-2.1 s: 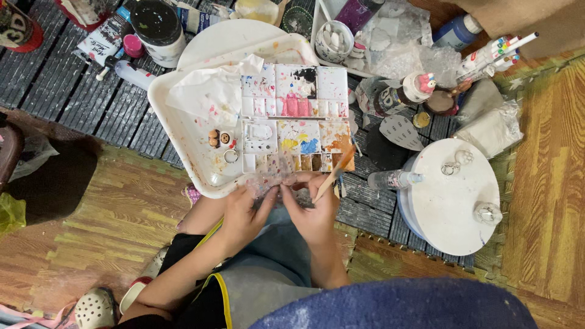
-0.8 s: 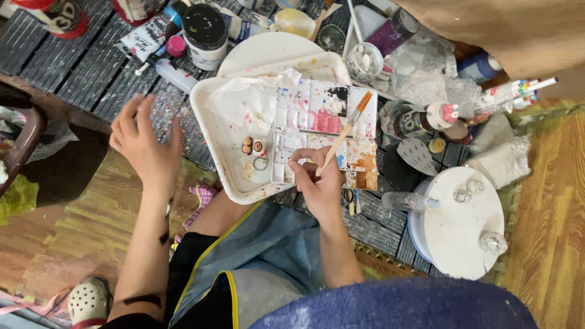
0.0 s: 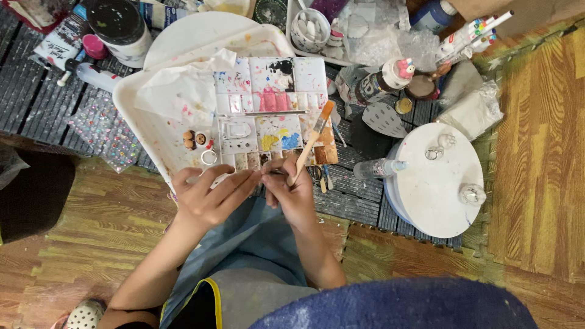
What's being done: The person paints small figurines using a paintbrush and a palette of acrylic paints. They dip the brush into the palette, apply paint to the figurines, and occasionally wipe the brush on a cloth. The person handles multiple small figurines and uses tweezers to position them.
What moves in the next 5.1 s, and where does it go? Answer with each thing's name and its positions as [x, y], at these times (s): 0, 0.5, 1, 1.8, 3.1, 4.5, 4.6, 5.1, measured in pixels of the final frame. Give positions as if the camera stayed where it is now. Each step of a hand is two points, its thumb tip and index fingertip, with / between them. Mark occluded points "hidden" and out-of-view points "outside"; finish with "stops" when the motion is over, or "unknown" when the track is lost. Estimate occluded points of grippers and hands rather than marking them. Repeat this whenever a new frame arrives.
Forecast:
flat wooden paintbrush with orange bristles: [312, 141] [297, 166] [314, 181] [253, 125] [274, 161] [263, 101] stops
folding paint palette: [274, 113] [274, 113] [274, 113] [276, 104] stops
left hand: [245, 180]/[255, 171] [191, 171]/[186, 170] [195, 176]/[191, 175] [224, 199]/[220, 195] [207, 184]/[201, 179] [202, 186]/[197, 181] [199, 184]/[194, 181] [205, 183]/[203, 181]
right hand: [268, 176]/[285, 175] [301, 189]/[300, 185] [323, 184]/[321, 180] [269, 133]/[265, 126] [299, 171]/[290, 165] [325, 116]/[335, 106] [343, 140]/[351, 133] [304, 163]/[306, 157]

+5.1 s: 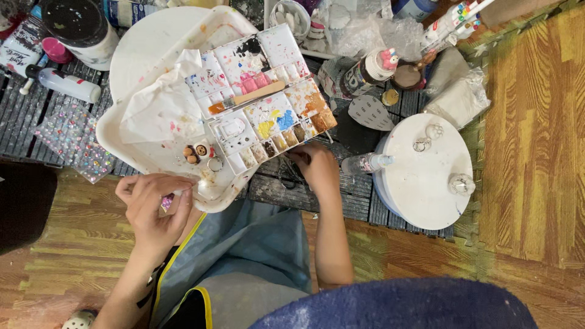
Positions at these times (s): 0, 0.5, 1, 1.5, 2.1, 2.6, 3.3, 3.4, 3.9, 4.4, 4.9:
pink tweezers: hidden hidden [334, 183] [275, 182] [275, 192] [274, 188] [279, 196] [279, 193] [277, 180] [277, 178] [231, 142]
left hand: [189, 188]/[186, 187] [192, 187]/[187, 186] [200, 174]/[189, 171] [217, 197]/[203, 184] [219, 212]/[199, 209] [222, 210]/[208, 206] [223, 203]/[209, 194] [220, 200]/[206, 191] [200, 177]/[188, 166] [185, 160]/[173, 142] [187, 163]/[186, 145]
right hand: [294, 157]/[296, 151] [307, 151]/[310, 147] [315, 195]/[319, 180] [261, 191]/[262, 183] [256, 199]/[260, 194] [256, 194]/[259, 190] [252, 196]/[259, 193] [253, 193]/[260, 190] [250, 180]/[256, 175] [255, 174]/[249, 174] [222, 153]/[228, 150]

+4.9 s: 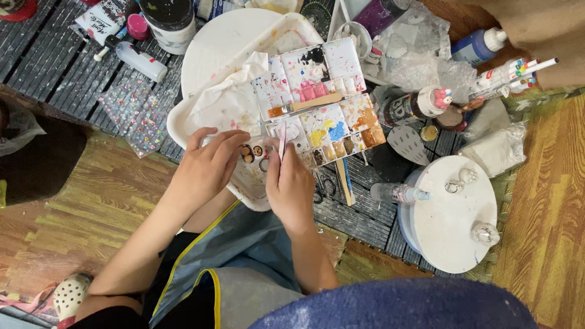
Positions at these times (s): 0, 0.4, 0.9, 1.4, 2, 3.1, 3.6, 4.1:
pink tweezers: [282, 143] [275, 134] [309, 144] [309, 150] [294, 151] [283, 146] [278, 148] [281, 151]
small monkey figurine keychain: [253, 152] [249, 160] [248, 159] [252, 160] [254, 159] [253, 162] stops
left hand: [238, 154]/[243, 137] [236, 154]/[241, 138] [245, 150]/[246, 140] [254, 153]/[254, 143] [259, 149]/[264, 132] [255, 145]/[264, 127] [253, 149]/[260, 132] [249, 148]/[258, 131]
right hand: [272, 152]/[276, 151] [267, 146]/[264, 141] [292, 146]/[283, 145] [282, 145]/[297, 155] [270, 150]/[283, 149] [268, 149]/[277, 140] [266, 154]/[277, 145] [266, 156]/[280, 150]

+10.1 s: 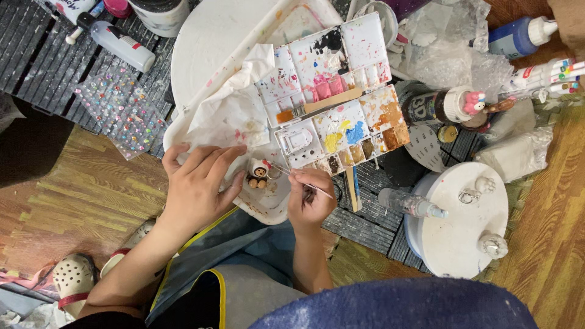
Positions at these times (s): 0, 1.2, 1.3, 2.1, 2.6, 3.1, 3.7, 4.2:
left hand: [242, 174]/[241, 149] [241, 172]/[241, 147] [241, 173]/[241, 147] [241, 172]/[241, 147] [241, 171]/[240, 148] [251, 177]/[258, 151] [257, 176]/[267, 155] [259, 180]/[267, 158]

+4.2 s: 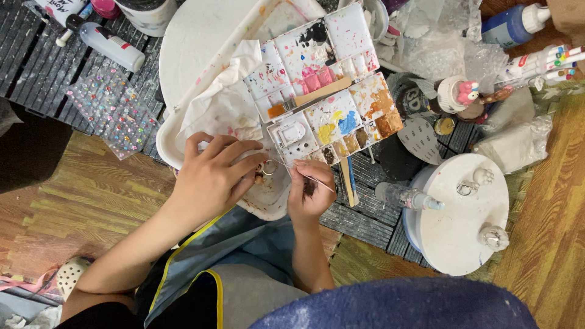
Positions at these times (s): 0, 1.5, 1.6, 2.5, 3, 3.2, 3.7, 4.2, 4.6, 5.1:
flat wooden paintbrush with orange bristles: [310, 97] [310, 97] [310, 97] [310, 97] [310, 97] [310, 97] [281, 134] [298, 131] [282, 133] [257, 141]
pink tweezers: [303, 175] [299, 174] [299, 175] [343, 194] [266, 238] [246, 209] [176, 169] [184, 170] stops
white paint-stained plastic tray: [252, 102] [252, 102] [252, 102] [250, 114] [230, 128] stops
small monkey figurine keychain: [260, 170] [161, 164] stops
left hand: [256, 179]/[263, 157] [246, 165]/[255, 147] [246, 165]/[255, 147] [222, 160]/[226, 143] [243, 233]/[243, 215] [223, 215]/[217, 200] [180, 174]/[169, 168] [183, 175]/[173, 168] stops
right hand: [294, 167]/[304, 167] [287, 167]/[297, 167] [287, 167]/[297, 168] [331, 189]/[336, 187] [241, 232]/[254, 223] [263, 219]/[275, 201] [324, 146]/[328, 133] [344, 136]/[350, 130] [325, 134]/[334, 128] [307, 130]/[310, 125]

